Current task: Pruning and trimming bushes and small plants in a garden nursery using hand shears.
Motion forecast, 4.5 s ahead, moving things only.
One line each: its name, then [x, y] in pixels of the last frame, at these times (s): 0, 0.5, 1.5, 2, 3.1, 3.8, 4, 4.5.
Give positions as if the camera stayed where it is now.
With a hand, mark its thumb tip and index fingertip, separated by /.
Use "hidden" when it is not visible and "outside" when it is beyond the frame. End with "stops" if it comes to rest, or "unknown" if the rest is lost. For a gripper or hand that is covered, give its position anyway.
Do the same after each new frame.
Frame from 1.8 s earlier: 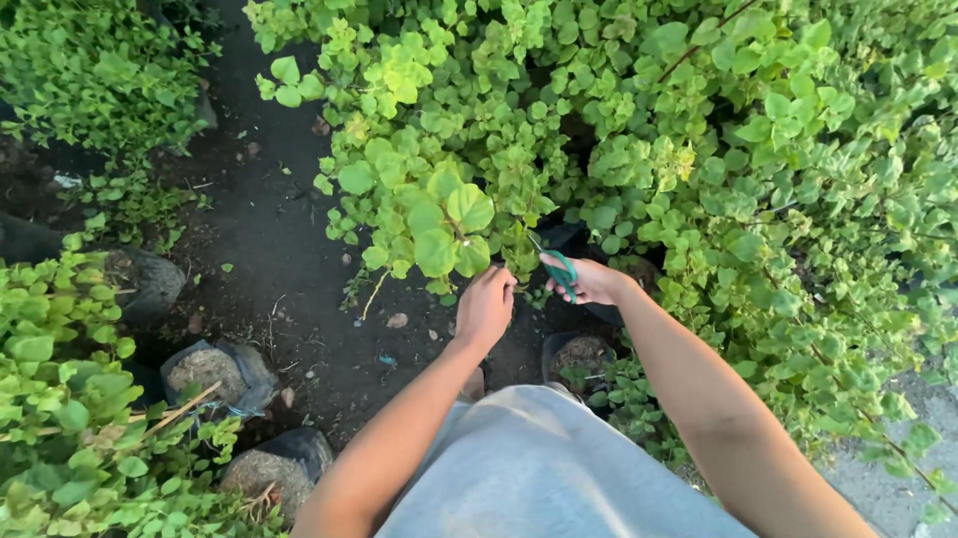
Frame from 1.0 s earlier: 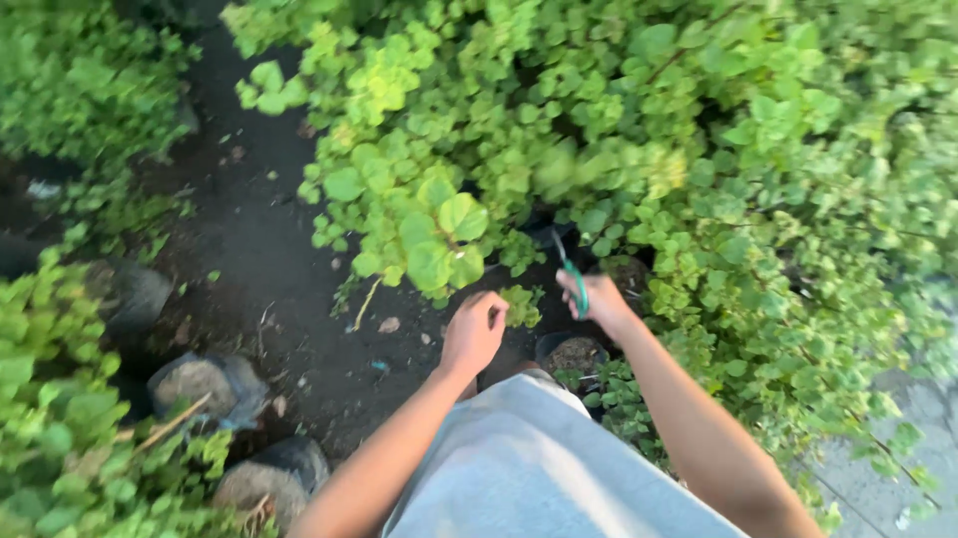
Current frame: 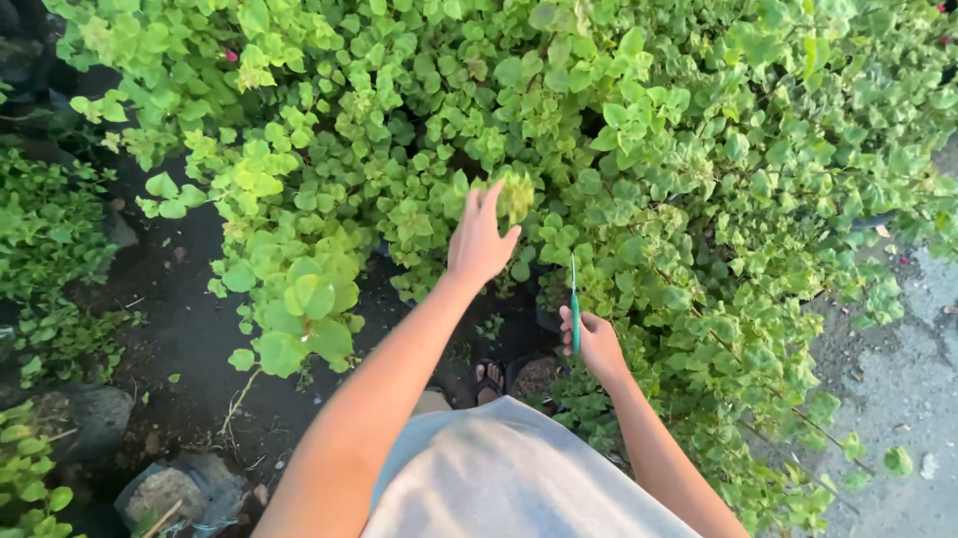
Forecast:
green-handled scissors: [575, 303] [582, 304] [531, 224] [574, 235] [770, 180] [768, 102] [766, 99] [757, 84]
yellowish leaf cluster: [515, 194] [533, 203] [511, 192] [498, 187] hidden hidden hidden hidden
pale-leaved shoot tip: hidden hidden hidden hidden hidden [783, 40] [771, 49] [759, 16]
left hand: [517, 230]/[497, 181] [525, 206]/[525, 203] [503, 192]/[503, 189] [476, 176]/[480, 181] [773, 49]/outside [755, 34]/[766, 34] [732, 64]/[753, 57] [746, 18]/[732, 10]
right hand: [564, 308]/[565, 333] [571, 311]/[578, 328] [527, 236]/[552, 220] [560, 240]/[580, 263] [759, 196]/[789, 213] [751, 122]/[806, 105] [753, 124]/[803, 111] [748, 115]/[789, 116]

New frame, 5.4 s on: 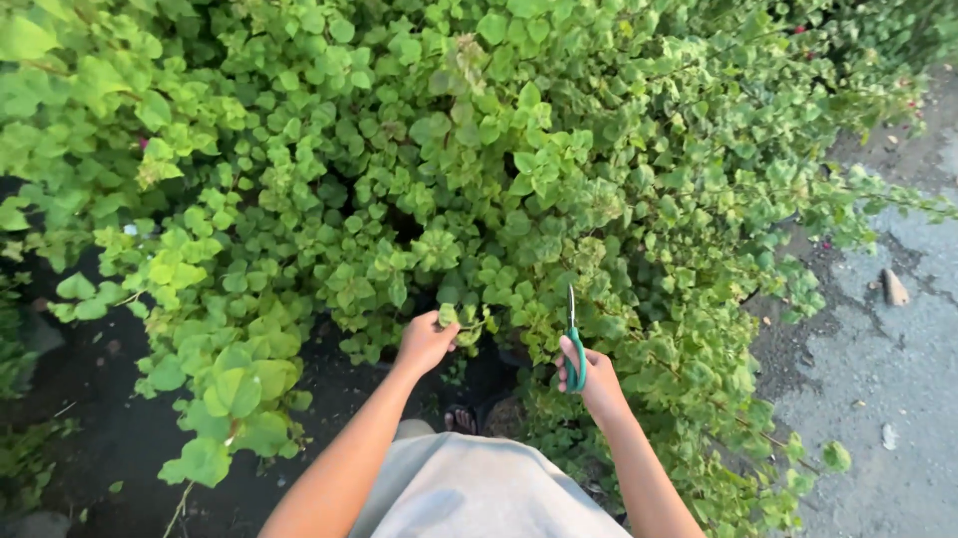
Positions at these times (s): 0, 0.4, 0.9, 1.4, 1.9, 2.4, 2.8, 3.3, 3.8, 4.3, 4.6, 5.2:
green-handled scissors: [573, 342] [545, 328] [462, 348] [359, 431] [326, 531] [235, 506] [257, 492] [401, 456] [485, 376] [474, 331] [468, 328] [464, 318]
thin bare twig: [180, 505] [180, 505] [180, 505] [171, 515] [162, 526] [195, 518] [208, 514] [297, 498] [385, 392] [386, 346] [384, 343] [388, 333]
left hand: [456, 324]/[454, 327] [450, 353]/[444, 331] [299, 413]/[296, 397] [133, 527]/[124, 513] outside outside outside [260, 534]/[262, 527] [360, 411]/[363, 407] [359, 362]/[364, 358] [360, 356]/[364, 354] [366, 343]/[367, 339]
right hand: [566, 338]/[560, 364] [540, 324]/[530, 353] [448, 365]/[454, 370] [346, 447]/[358, 451] outside [222, 502]/[253, 525] [242, 506]/[272, 506] [387, 468]/[405, 481] [473, 379]/[479, 398] [462, 337]/[473, 357] [457, 334]/[468, 352] [451, 323]/[465, 341]

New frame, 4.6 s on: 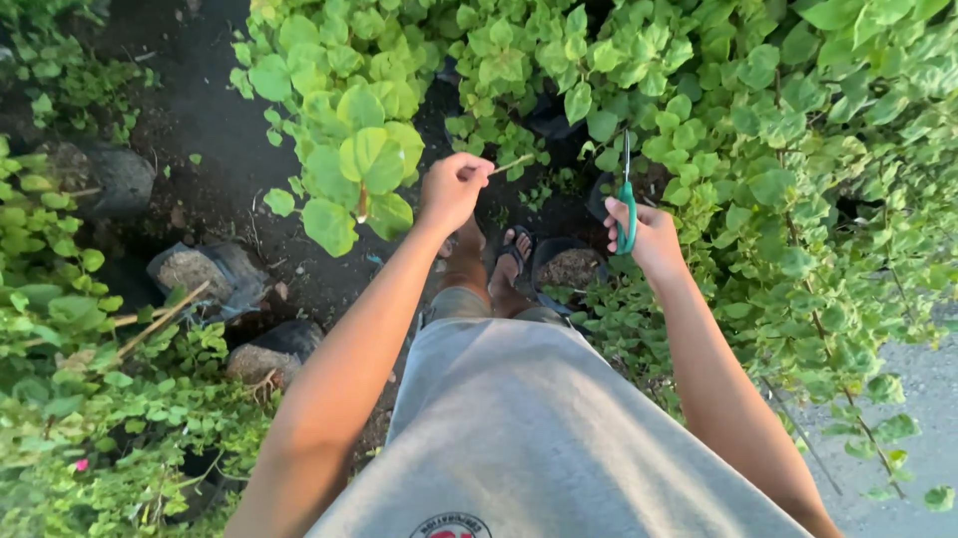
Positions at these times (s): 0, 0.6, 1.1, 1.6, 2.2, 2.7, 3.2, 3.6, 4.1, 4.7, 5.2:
green-handled scissors: [626, 200] [627, 186] [621, 182] [619, 176] [613, 169] [625, 173] [587, 173] [602, 171] [630, 129] outside outside
thin bare twig: [510, 164] [521, 155] [534, 157] [535, 153] [528, 149] [550, 154] hidden hidden hidden hidden hidden
left hand: [485, 173]/[488, 171] [500, 162]/[500, 157] [515, 165]/[520, 162] [515, 162]/[521, 159] [509, 154]/[514, 151] [528, 155]/[530, 152] [491, 172]/[489, 168] [549, 148]/[543, 103] [602, 59]/[592, 58] outside outside
right hand: [611, 203]/[608, 226] [611, 186]/[611, 212] [606, 182]/[606, 209] [604, 179]/[606, 205] [598, 169]/[599, 196] [611, 165]/[604, 186] [566, 165]/[566, 187] [582, 170]/[595, 198] [629, 149]/[655, 150] outside outside

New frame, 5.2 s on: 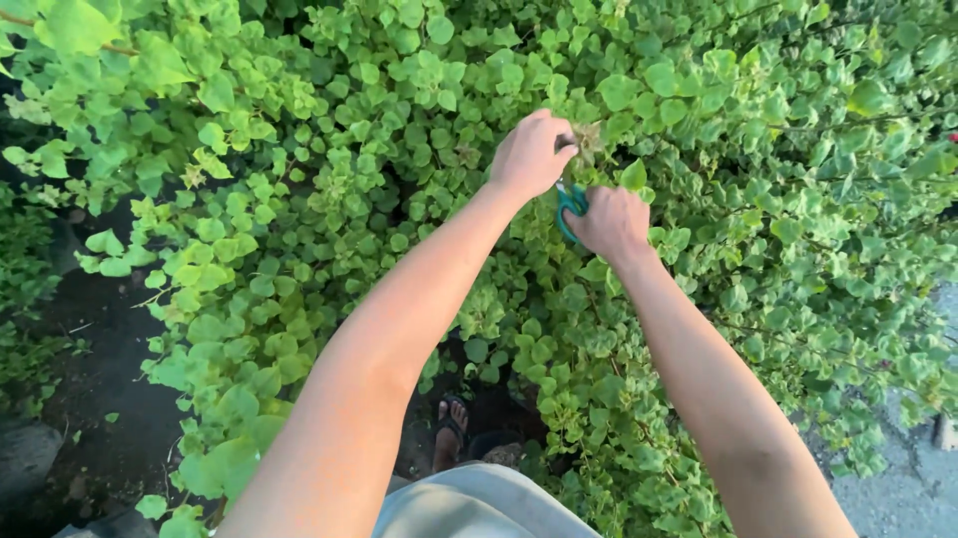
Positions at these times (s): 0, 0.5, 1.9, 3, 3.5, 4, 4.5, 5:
green-handled scissors: [569, 202] [559, 295] [96, 229] outside outside [40, 394] [84, 404] [129, 397]
brownish withered shoot tip: [585, 139] [486, 240] hidden hidden hidden hidden hidden hidden
slender leafy stem cutting: hidden hidden outside outside outside [26, 392] [24, 392] [54, 369]
left hand: [575, 150]/[569, 147] [475, 247]/[471, 256] outside unknown
right hand: [562, 213]/[591, 214] [545, 297]/[551, 323] [80, 265]/[169, 254] [21, 93]/[69, 79] outside [14, 394]/[42, 422] [57, 409]/[81, 436] [104, 401]/[120, 429]

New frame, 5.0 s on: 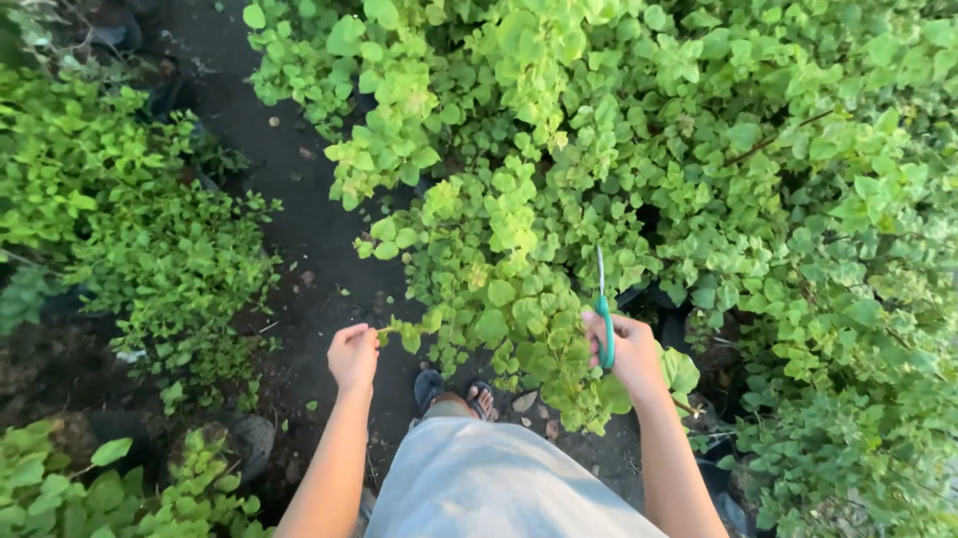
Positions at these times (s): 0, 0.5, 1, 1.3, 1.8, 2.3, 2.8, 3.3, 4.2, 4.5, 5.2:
green-handled scissors: [603, 314] [609, 295] [626, 221] [629, 112] outside outside outside outside [619, 277] [646, 290] [585, 303]
slender leafy stem cutting: [409, 329] [399, 314] [349, 292] [333, 269] hidden hidden hidden hidden hidden hidden hidden
left hand: [373, 334]/[366, 330] [363, 318]/[357, 314] [319, 302]/[312, 298] [303, 270]/[296, 270] [417, 72]/[421, 70] outside outside outside [477, 278]/[480, 274] [478, 318]/[481, 312] [517, 265]/[516, 279]
right hand: [587, 318]/[589, 343] [591, 296]/[594, 321] [609, 222]/[617, 250] [607, 123]/[641, 154] outside outside outside outside [644, 261]/[605, 291] [649, 282]/[624, 304] [573, 304]/[567, 323]

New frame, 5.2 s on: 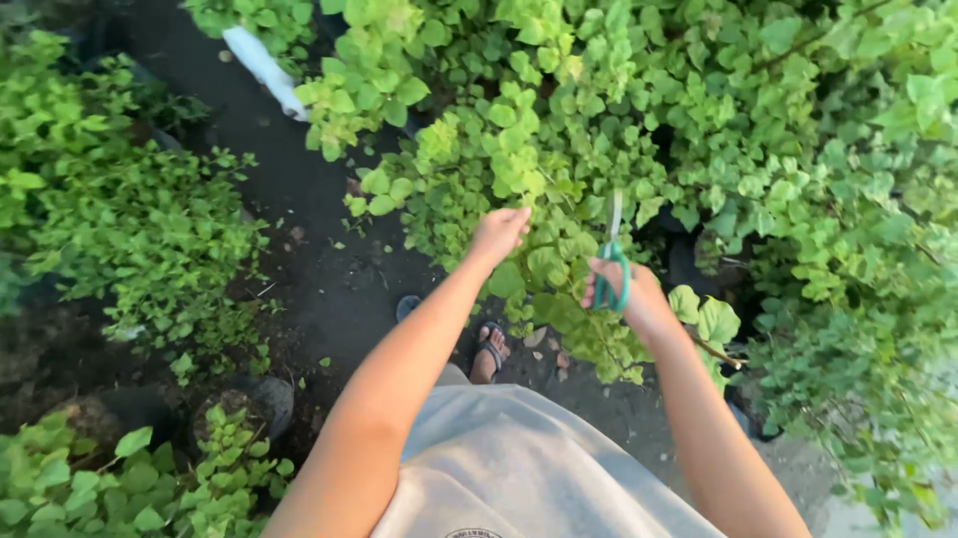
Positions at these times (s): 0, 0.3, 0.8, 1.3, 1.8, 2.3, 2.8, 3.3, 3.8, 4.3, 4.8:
green-handled scissors: [612, 257] [674, 281] [537, 203] [470, 175] [422, 180] [524, 64] outside outside outside [458, 99] [415, 137]
small yellow-green sprig: [524, 187] [522, 192] [465, 170] [427, 148] [280, 193] hidden hidden hidden hidden hidden hidden
short light green cutting: hidden hidden hidden hidden hidden hidden outside outside outside [291, 156] [254, 142]
left hand: [528, 212]/[526, 226] [517, 211]/[516, 219] [452, 198]/[450, 204] [420, 178]/[417, 187] [297, 207]/[299, 213] [335, 105]/[342, 95] outside outside outside [267, 150]/[270, 161] [242, 128]/[239, 122]
right hand: [599, 259]/[592, 279] [658, 277]/[648, 297] [519, 204]/[543, 233] [454, 176]/[477, 196] [409, 185]/[421, 209] [495, 78]/[531, 95] outside outside outside/[649, 8] [442, 127]/[465, 145] [398, 143]/[430, 171]

